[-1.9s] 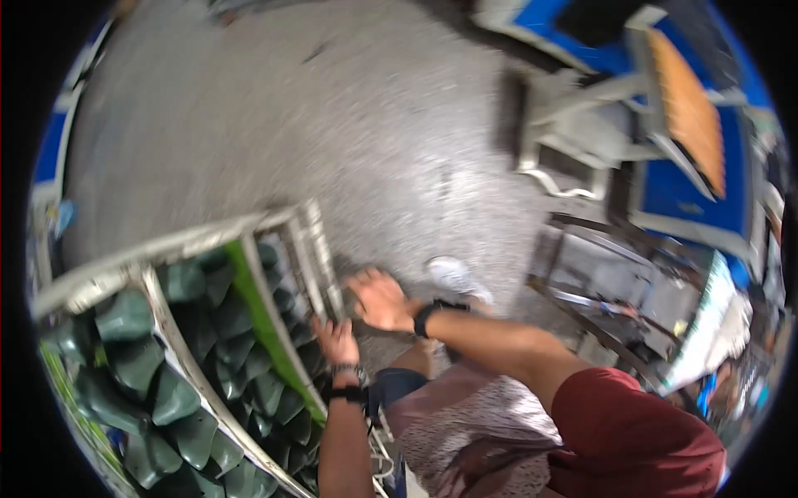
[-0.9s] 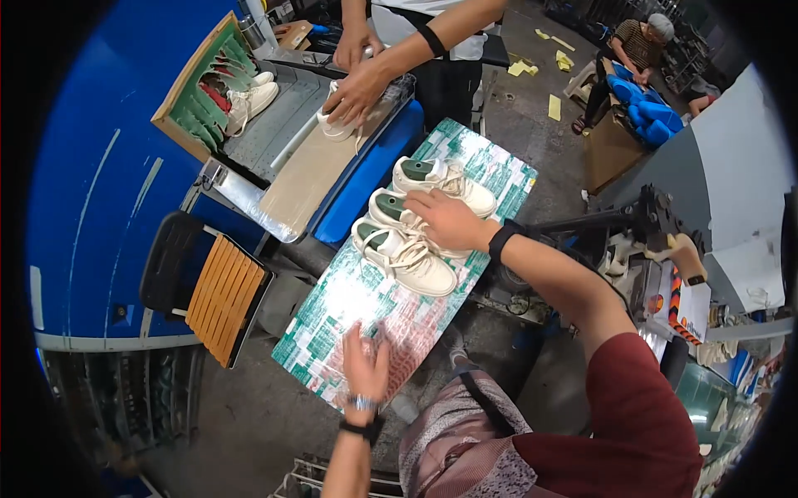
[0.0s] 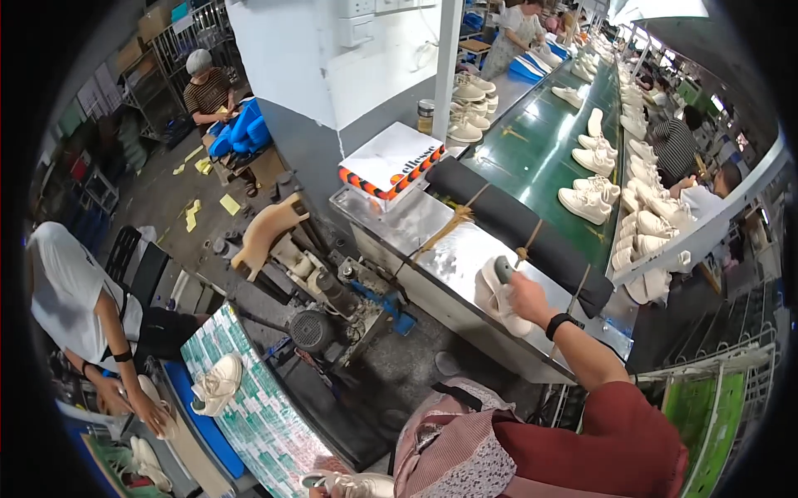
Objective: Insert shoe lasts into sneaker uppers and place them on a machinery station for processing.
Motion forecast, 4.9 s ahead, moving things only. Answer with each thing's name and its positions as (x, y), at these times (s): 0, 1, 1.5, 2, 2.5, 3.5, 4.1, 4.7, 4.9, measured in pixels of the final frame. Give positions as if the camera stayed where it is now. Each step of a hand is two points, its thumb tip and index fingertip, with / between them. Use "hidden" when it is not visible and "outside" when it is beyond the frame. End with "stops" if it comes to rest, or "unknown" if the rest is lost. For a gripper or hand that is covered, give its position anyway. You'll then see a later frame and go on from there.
cream lace-up sneaker: (359, 486) (357, 277) (346, 302) (357, 281) (343, 287) (385, 325) (437, 324) (471, 244) (471, 244)
cream lace-up sneaker: (503, 296) (510, 286) (510, 286) (510, 286) (510, 286) (510, 286) (510, 286) (514, 279) (521, 274)
dark green shoe last: (318, 481) hidden hidden hidden hidden hidden (375, 289) (556, 321) (562, 316)
dark green shoe last: (503, 269) hidden hidden hidden hidden (515, 264) (515, 264) (518, 263) (531, 261)
left hand: (331, 489)/(324, 486) (334, 301)/(342, 297) (331, 325)/(334, 312) (334, 301)/(342, 293) (341, 311)/(345, 302) (353, 341)/(382, 324) (419, 358)/(402, 352) (517, 292)/(481, 285) (536, 301)/(500, 283)
right hand: (505, 297)/(506, 286) (353, 283)/(346, 232) (344, 316)/(328, 264) (367, 279)/(351, 235) (339, 310)/(318, 254) (403, 321)/(403, 277) (408, 275)/(367, 285) (557, 320)/(567, 306) (562, 305)/(574, 284)

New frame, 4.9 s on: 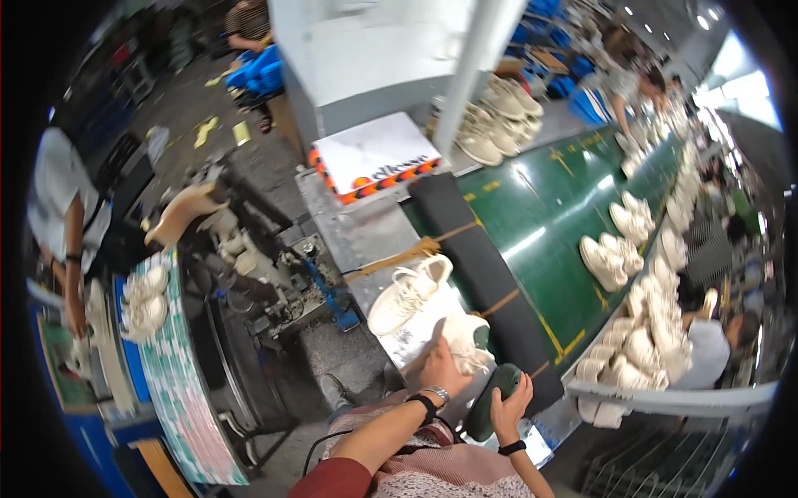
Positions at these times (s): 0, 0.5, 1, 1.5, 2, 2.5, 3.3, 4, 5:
cream lace-up sneaker: (408, 295) (408, 295) (408, 295) (408, 295) (408, 295) (408, 295) (408, 295) (465, 290) (583, 314)
cream lace-up sneaker: (464, 344) (351, 336) (246, 297) (240, 295) (235, 306) (238, 328) (331, 396) (428, 311) (565, 318)
dark green shoe last: (481, 336) (322, 288) hidden hidden hidden hidden (370, 337) (496, 407) (463, 441)
left hand: (471, 376)/(441, 338) (333, 343)/(342, 331) (244, 298)/(275, 282) (241, 310)/(268, 289) (233, 314)/(258, 294) (237, 322)/(272, 311) (337, 394)/(329, 365) (427, 309)/(434, 280) (457, 391)/(448, 389)
right hand: (498, 391)/(525, 375) (372, 321)/(371, 298) (236, 294)/(249, 235) (228, 301)/(227, 234) (222, 320)/(222, 260) (222, 341)/(218, 290) (348, 378)/(396, 304) (457, 376)/(492, 370) (439, 413)/(440, 432)

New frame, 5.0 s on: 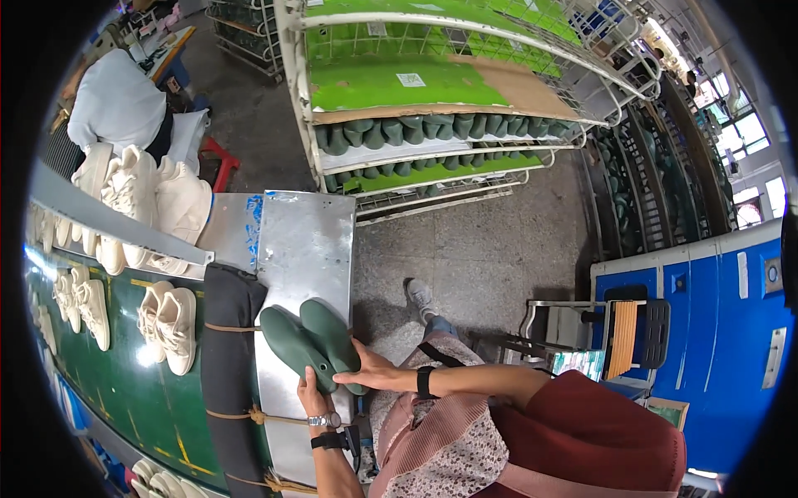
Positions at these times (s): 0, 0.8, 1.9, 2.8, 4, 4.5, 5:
cream lace-up sneaker: hidden hidden hidden (546, 488) outside outside outside
cream lace-up sneaker: hidden hidden hidden outside (335, 497) stops
dark green shoe last: (294, 346) (385, 232) hidden hidden hidden hidden hidden
dark green shoe last: (333, 342) (408, 220) hidden hidden hidden hidden hidden
dark green shoe last: hidden hidden hidden (583, 497) outside hidden hidden
dark green shoe last: hidden hidden hidden outside (313, 489) stops
left hand: (306, 367)/(314, 361) (400, 259)/(379, 252) (411, 315)/(404, 319) (544, 494)/(548, 489) outside outside outside
right hand: (336, 378)/(349, 331) (415, 235)/(423, 220) (429, 260)/(417, 247) outside outside outside outside

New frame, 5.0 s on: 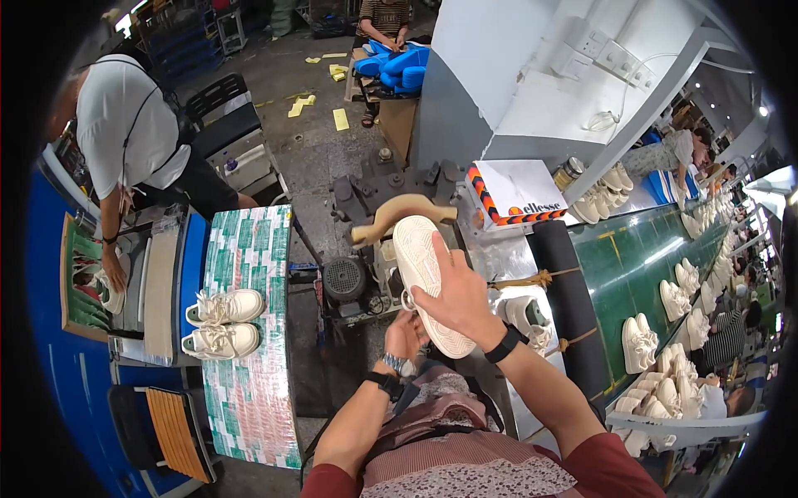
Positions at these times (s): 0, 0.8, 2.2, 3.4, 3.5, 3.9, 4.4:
cream lace-up sneaker: (431, 284) (447, 319) (507, 278) stops
cream lace-up sneaker: (529, 321) (529, 321) (540, 333) (426, 284) (425, 287) (429, 291) (406, 374)
dark green shoe last: hidden hidden (547, 394) (563, 379) stops
dark green shoe last: (535, 312) (535, 312) (530, 313) hidden hidden hidden (402, 286)
left hand: (405, 307)/(424, 302) (427, 322)/(450, 318) (538, 344)/(532, 335) (414, 291)/(428, 279) (410, 301)/(425, 291) (395, 283)/(428, 269) (382, 379)/(390, 355)
right hand: (422, 292)/(444, 235) (448, 335)/(489, 289) (565, 390)/(579, 381) (406, 295)/(428, 232) (409, 302)/(429, 239) (411, 311)/(440, 249) (451, 305)/(437, 303)

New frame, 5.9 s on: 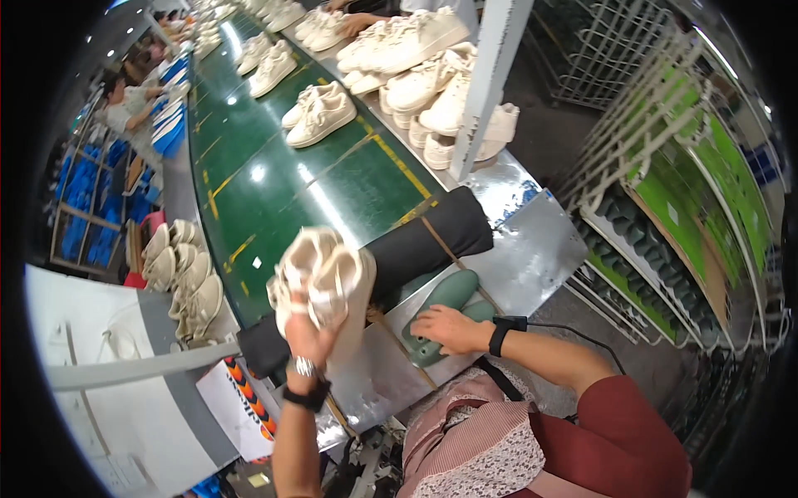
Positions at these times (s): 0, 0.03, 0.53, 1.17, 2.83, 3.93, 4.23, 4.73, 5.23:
cream lace-up sneaker: (299, 280) (301, 257) (320, 143) stops
cream lace-up sneaker: (343, 296) (345, 274) (339, 196) stops
cream lace-up sneaker: outside outside outside outside outside outside (390, 407) (378, 354) (378, 354)
dark green shoe last: (418, 291) (418, 291) (449, 307) (589, 333) hidden hidden hidden hidden hidden
dark green shoe last: (441, 314) (446, 314) (468, 324) (565, 339) hidden hidden hidden hidden hidden
dark green shoe last: outside outside outside outside outside outside (370, 429) (359, 369) (359, 369)
left hand: (345, 313)/(314, 287) (342, 289)/(313, 261) (429, 314)/(424, 313) (559, 345)/(551, 330) (585, 344)/(581, 342) outside outside outside outside
right hand: (442, 347)/(418, 329) (448, 352)/(422, 339) (455, 346)/(487, 336) (564, 362)/(573, 353) (532, 477)/(528, 480) outside (381, 402)/(386, 401) (389, 489)/(392, 488) outside

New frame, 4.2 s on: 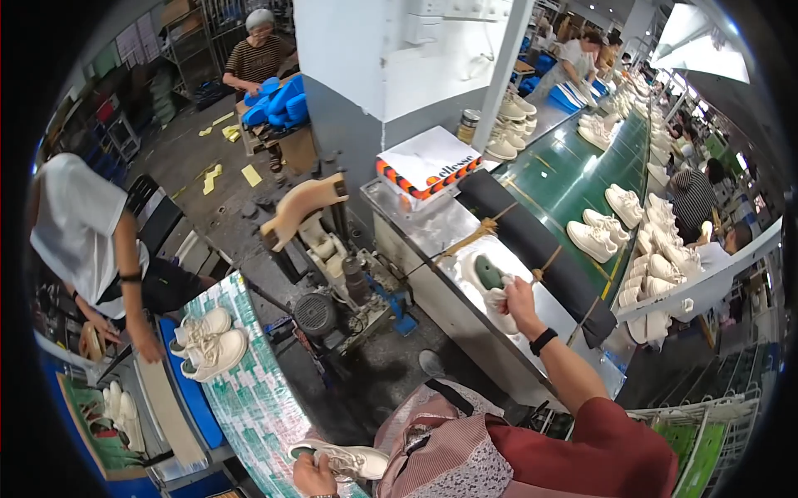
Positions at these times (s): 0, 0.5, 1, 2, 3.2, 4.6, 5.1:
cream lace-up sneaker: (343, 461) (424, 314) (383, 265) (384, 279) (450, 253) (467, 251) (467, 251)
cream lace-up sneaker: (494, 291) (524, 280) (524, 280) (524, 280) (524, 280) (384, 275) (390, 280)
dark green shoe last: (305, 453) (387, 315) hidden hidden (551, 269) (549, 353) hidden
dark green shoe last: (489, 273) (530, 263) (530, 263) (530, 263) hidden hidden hidden
left hand: (328, 457)/(312, 453) (419, 351)/(402, 356) (367, 287)/(367, 288) (353, 299)/(381, 277) (445, 283)/(412, 275) (355, 287)/(381, 260) (400, 323)/(424, 325)
right hand: (505, 282)/(500, 287) (451, 285)/(416, 294) (375, 260)/(385, 210) (365, 295)/(379, 234) (546, 292)/(531, 284) (361, 282)/(363, 218) (376, 289)/(366, 228)

